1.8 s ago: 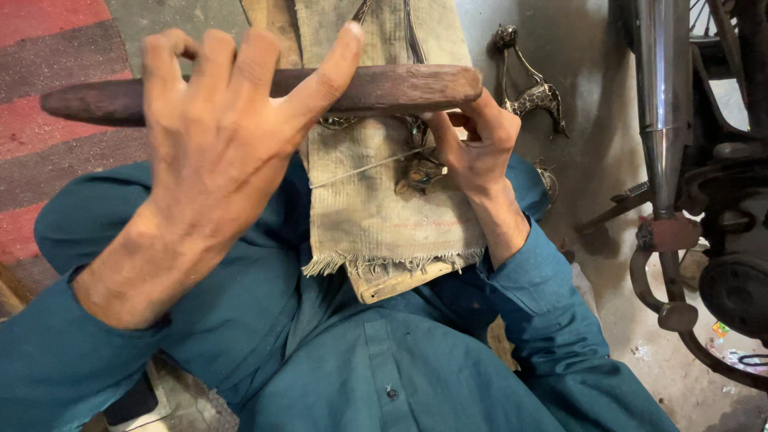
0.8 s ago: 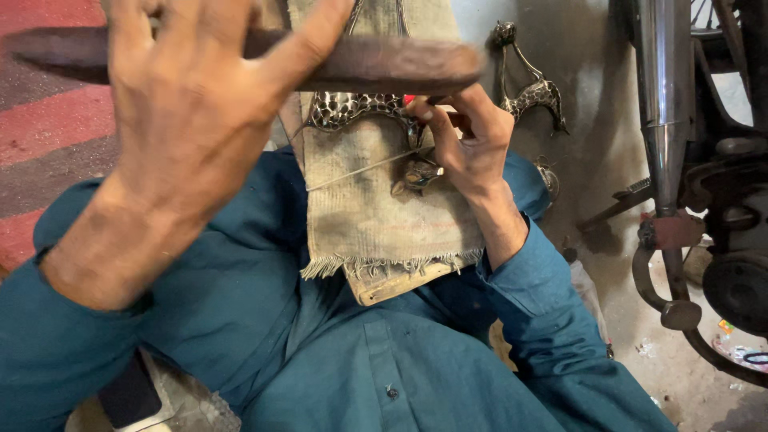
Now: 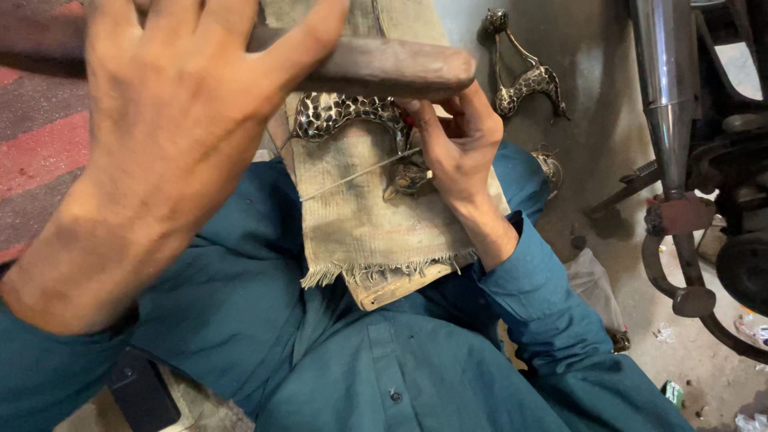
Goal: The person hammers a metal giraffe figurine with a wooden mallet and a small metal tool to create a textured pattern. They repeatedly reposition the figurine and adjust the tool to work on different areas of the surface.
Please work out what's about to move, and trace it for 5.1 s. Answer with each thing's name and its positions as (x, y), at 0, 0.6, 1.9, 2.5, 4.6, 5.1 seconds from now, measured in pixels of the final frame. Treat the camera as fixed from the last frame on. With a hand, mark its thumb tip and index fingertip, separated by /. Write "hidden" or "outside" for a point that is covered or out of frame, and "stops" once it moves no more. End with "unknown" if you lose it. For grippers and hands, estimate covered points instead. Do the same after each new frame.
dark wooden mallet: (228, 54) (215, 46) (271, 17) (263, 12) outside outside
small metal chisel: (431, 90) (442, 79) (430, 91) (427, 90) (431, 81) (434, 81)
left hand: (262, 58)/(307, 7) (243, 61)/outside (290, 27)/outside (274, 43)/outside (302, 6)/outside unknown
right hand: (414, 100)/(425, 74) (432, 84)/(439, 58) (424, 92)/(435, 63) (421, 93)/(429, 65) (424, 90)/(429, 63) (427, 89)/(430, 63)

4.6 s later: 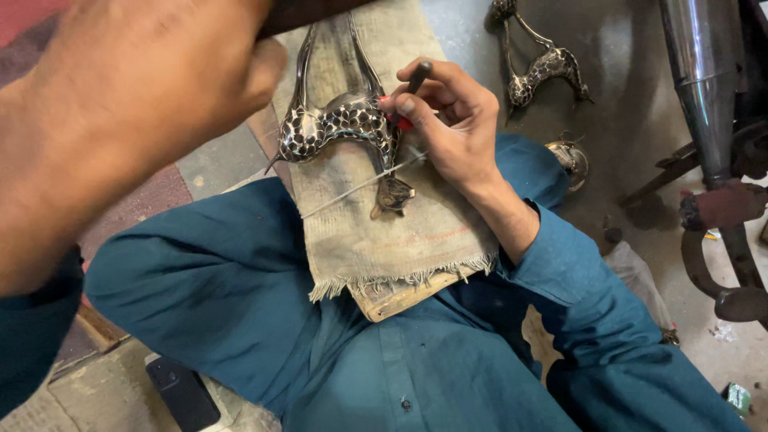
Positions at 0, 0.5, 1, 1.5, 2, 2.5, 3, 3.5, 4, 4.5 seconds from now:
dark wooden mallet: (282, 12) (265, 36) (245, 63) (271, 156) (241, 144) (215, 140) (180, 139) (240, 120) (191, 115) (285, 88)
small metal chisel: (409, 91) (412, 91) (447, 84) (407, 120) (408, 123) (406, 124) (405, 125) (404, 125) (402, 127) (417, 121)
right hand: (402, 101)/(405, 73) (406, 100)/(406, 73) (442, 83)/(450, 61) (402, 125)/(407, 102) (400, 128)/(411, 104) (402, 120)/(414, 98) (397, 125)/(409, 110) (395, 128)/(404, 109) (403, 123)/(406, 110) (417, 122)/(414, 100)

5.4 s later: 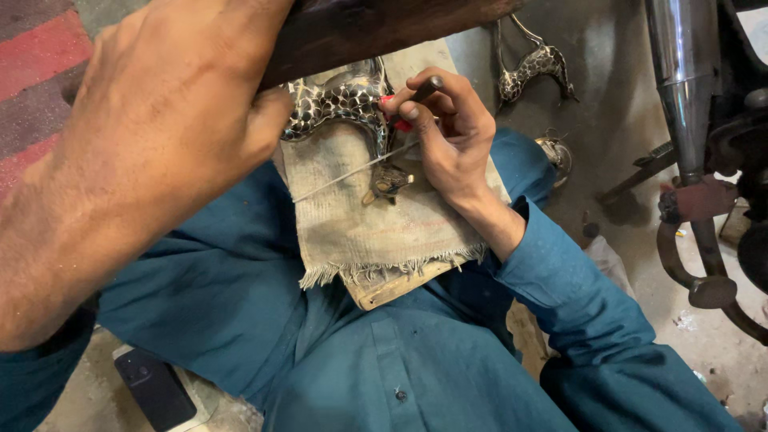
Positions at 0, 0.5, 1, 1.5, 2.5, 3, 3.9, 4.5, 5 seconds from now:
dark wooden mallet: (306, 38) (271, 19) (248, 54) (271, 108) (264, 111) (195, 114) (224, 95) (292, 69) (165, 77)
small metal chisel: (416, 97) (412, 97) (423, 93) (402, 113) hidden hidden (405, 109) (405, 111) (425, 89)
left hand: (267, 83)/outside (251, 31)/outside (233, 77)/outside (250, 168)/(241, 74) (210, 124)/(259, 69) (207, 116)/(252, 69) (228, 115)/(261, 25) (228, 91)/(288, 28) (187, 74)/(237, 15)
right hand: (406, 109)/(413, 82) (401, 104)/(411, 81) (421, 95)/(425, 71) (394, 119)/(398, 97) (388, 124)/(392, 105) (385, 123)/(387, 102) (399, 114)/(401, 86) (397, 117)/(401, 94) (423, 86)/(425, 74)

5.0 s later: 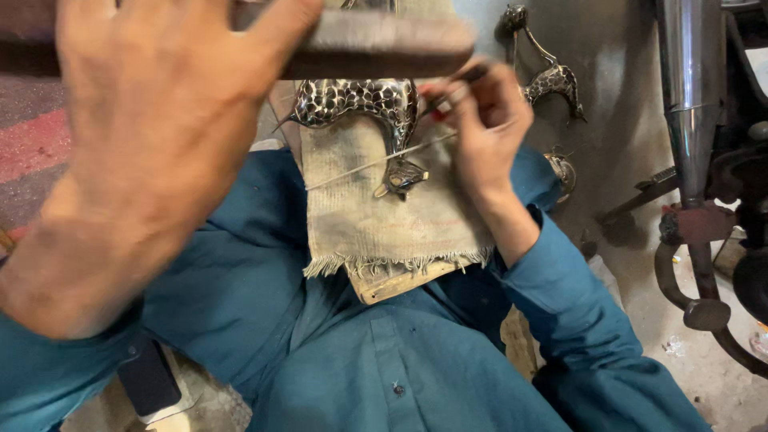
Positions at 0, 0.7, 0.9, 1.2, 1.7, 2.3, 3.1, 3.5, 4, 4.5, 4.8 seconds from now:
dark wooden mallet: (222, 42) (203, 180) (277, 157) (287, 125) (283, 122) (293, 110) (277, 110) (326, 99) (315, 81) (310, 82) (303, 101)
small metal chisel: (451, 89) (414, 114) (409, 115) (412, 115) (408, 116) (413, 110) (419, 107) (422, 105) (414, 110) (405, 111) (424, 101)
left hand: (240, 43)/outside (306, 228)/(260, 174) (283, 222)/(247, 154) (269, 188)/(262, 96) (263, 135)/(316, 46) (260, 114)/(319, 48) (273, 106)/(335, 40) (287, 149)/(322, 52) (286, 143)/(295, 23) (272, 129)/(305, 41) (265, 160)/(285, 60)
right hand: (449, 86)/(453, 74) (409, 121)/(403, 91) (407, 123)/(401, 95) (407, 121)/(404, 95) (407, 120)/(404, 93) (407, 119)/(402, 96) (413, 117)/(407, 103) (418, 111)/(417, 89) (407, 113)/(405, 88) (405, 123)/(398, 100) (417, 108)/(414, 85)

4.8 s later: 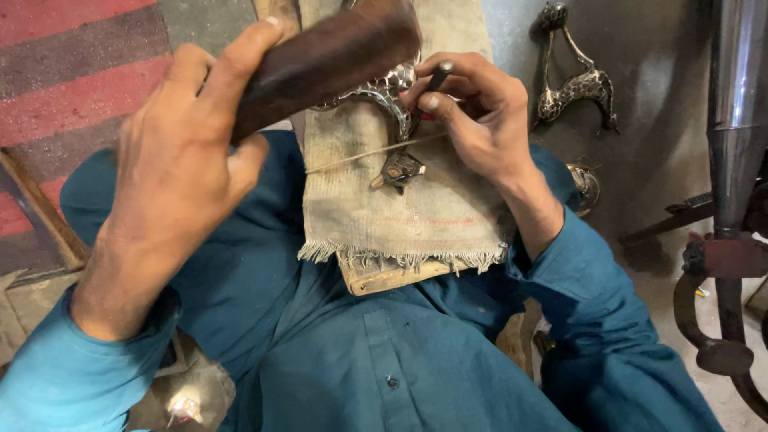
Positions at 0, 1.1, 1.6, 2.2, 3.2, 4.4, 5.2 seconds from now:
dark wooden mallet: (294, 78) (282, 103) (254, 89) (247, 80) (310, 48) (248, 271) (235, 254)
small metal chisel: (430, 91) (416, 127) (415, 124) (418, 121) (422, 89) (487, 60) (407, 73)
spotted metal giraffe figurine: (371, 91) (371, 91) (371, 91) (371, 91) (371, 91) (371, 91) (282, 56)
left hand: (254, 136)/(273, 31) (260, 96)/(324, 42) (236, 96)/(306, 43) (232, 85)/(302, 37) (217, 58)/(292, 5) (344, 234)/(324, 178) (304, 157)/(293, 128)
right hand: (423, 99)/(420, 74) (424, 108)/(421, 96) (426, 106)/(421, 97) (427, 105)/(418, 99) (415, 93)/(414, 77) (479, 61)/(489, 41) (401, 76)/(396, 49)

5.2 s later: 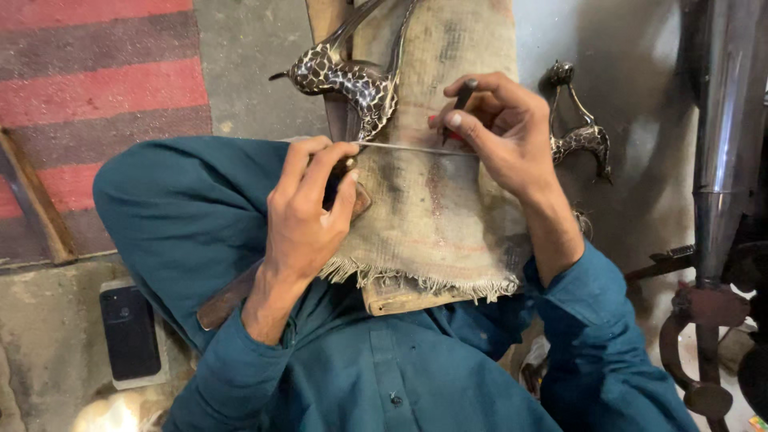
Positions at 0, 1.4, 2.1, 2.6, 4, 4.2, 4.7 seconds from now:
dark wooden mallet: (278, 262) (337, 116) (402, 139) (361, 72) (335, 171) (311, 113) (342, 84)
small metal chisel: (456, 112) (493, 42) (521, 62) (494, 101) (474, 210) (488, 212) hidden
spotted metal giraffe figurine: (350, 83) (332, 80) (417, 133) (406, 134) (423, 132) (424, 138) (397, 152)
thin beige string: (414, 149) (414, 149) (414, 149) (414, 149) (429, 179) (431, 169) (440, 165)
left hand: (353, 175)/(350, 149) (362, 155)/(323, 118) (412, 207)/(371, 169) (373, 136)/(326, 101) (334, 214)/(326, 181) (328, 155)/(317, 136) (360, 127)/(335, 99)
right hand: (449, 113)/(450, 90) (493, 38)/(504, 24) (514, 60)/(525, 46) (492, 104)/(495, 91) (452, 209)/(473, 178) (455, 214)/(475, 184) (405, 237)/(435, 203)

